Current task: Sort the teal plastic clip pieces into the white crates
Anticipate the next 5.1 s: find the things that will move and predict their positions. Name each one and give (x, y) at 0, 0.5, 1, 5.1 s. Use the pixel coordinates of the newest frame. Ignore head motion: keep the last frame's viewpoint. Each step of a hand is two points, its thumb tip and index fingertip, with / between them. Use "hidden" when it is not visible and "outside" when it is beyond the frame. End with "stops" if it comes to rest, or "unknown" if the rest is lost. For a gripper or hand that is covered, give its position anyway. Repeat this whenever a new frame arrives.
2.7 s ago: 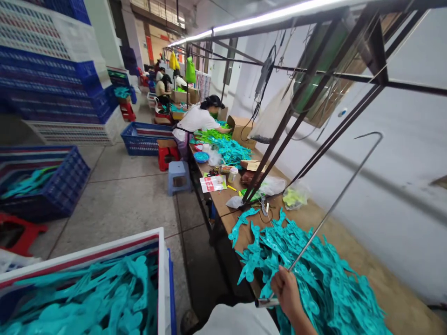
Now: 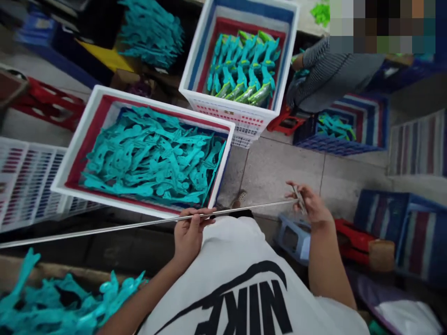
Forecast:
long metal hook rod: (150, 222) (218, 208) (287, 190) hidden
left hand: (199, 212)/(195, 211) (209, 203)/(208, 208) (251, 200)/(253, 199) (314, 179)/(310, 180)
right hand: (302, 199)/(295, 190) (315, 194)/(313, 180) (390, 156)/(357, 159) (335, 201)/(323, 199)

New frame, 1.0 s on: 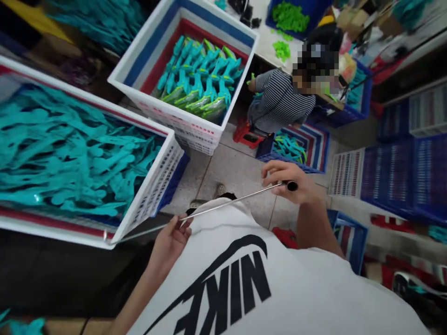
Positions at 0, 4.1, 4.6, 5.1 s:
white crate of teal clip pieces: (73, 158) (73, 158) (210, 195) (206, 197)
left hand: (179, 217)/(180, 216) (260, 193)/(258, 193) (253, 218)/(242, 213) (236, 230)/(224, 230)
right hand: (270, 193)/(261, 188) (275, 214)/(266, 212) (292, 203)/(288, 203) (299, 207)/(295, 208)

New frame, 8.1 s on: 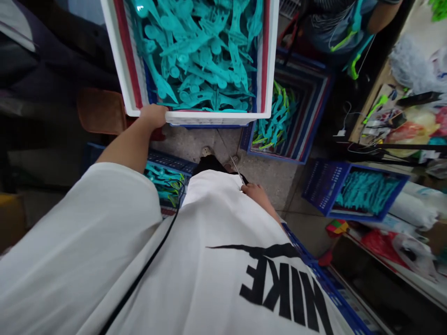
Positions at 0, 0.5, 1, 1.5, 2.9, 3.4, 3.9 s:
long metal hook rod: (230, 156) (239, 164) (246, 164) (246, 165) hidden (228, 145) (193, 147)
white crate of teal clip pieces: (196, 42) (201, 18) outside outside hidden (203, 30) (185, 32)
right hand: (241, 195)/(241, 195) (250, 188)/(247, 191) (258, 188)/(256, 190) (251, 188)/(250, 189) unknown

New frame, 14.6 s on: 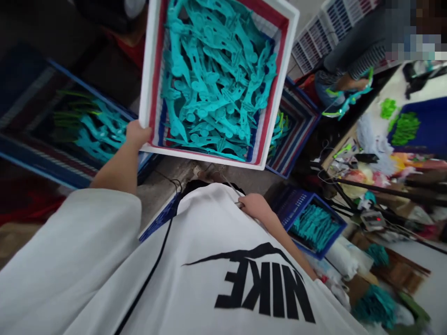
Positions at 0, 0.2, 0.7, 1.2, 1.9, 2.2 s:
long metal hook rod: (232, 188) (228, 193) (237, 202) (249, 215) (242, 225) (245, 233)
white crate of teal clip pieces: (217, 82) (211, 80) (212, 98) (224, 119) (221, 134) (214, 153)
left hand: (151, 131)/(147, 128) (150, 132)/(146, 127) (150, 159)/(143, 154) (221, 171)/(212, 169) (217, 190)/(208, 189) (219, 201)/(211, 201)
right hand: (242, 208)/(242, 208) (238, 216)/(237, 215) (248, 221)/(246, 221) (251, 222)/(248, 217) (246, 243)/(245, 234) (249, 248)/(249, 237)

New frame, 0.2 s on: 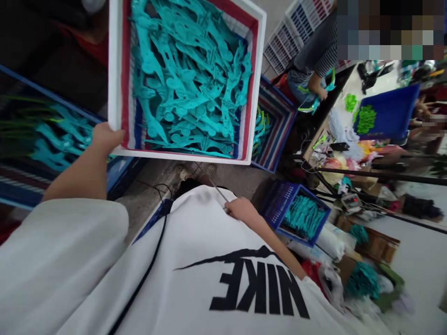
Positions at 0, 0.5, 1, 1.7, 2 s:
long metal hook rod: (218, 191) (228, 199) (241, 210) (236, 222) (240, 229)
white crate of teal clip pieces: (189, 76) (191, 95) (206, 115) (204, 130) (199, 151)
left hand: (126, 135)/(121, 131) (128, 164)/(120, 159) (209, 170)/(199, 169) (207, 191)/(197, 190) (210, 201)/(202, 203)
right hand: (230, 212)/(229, 212) (241, 216)/(239, 217) (244, 217)/(241, 212) (241, 239)/(239, 230) (245, 243)/(243, 233)

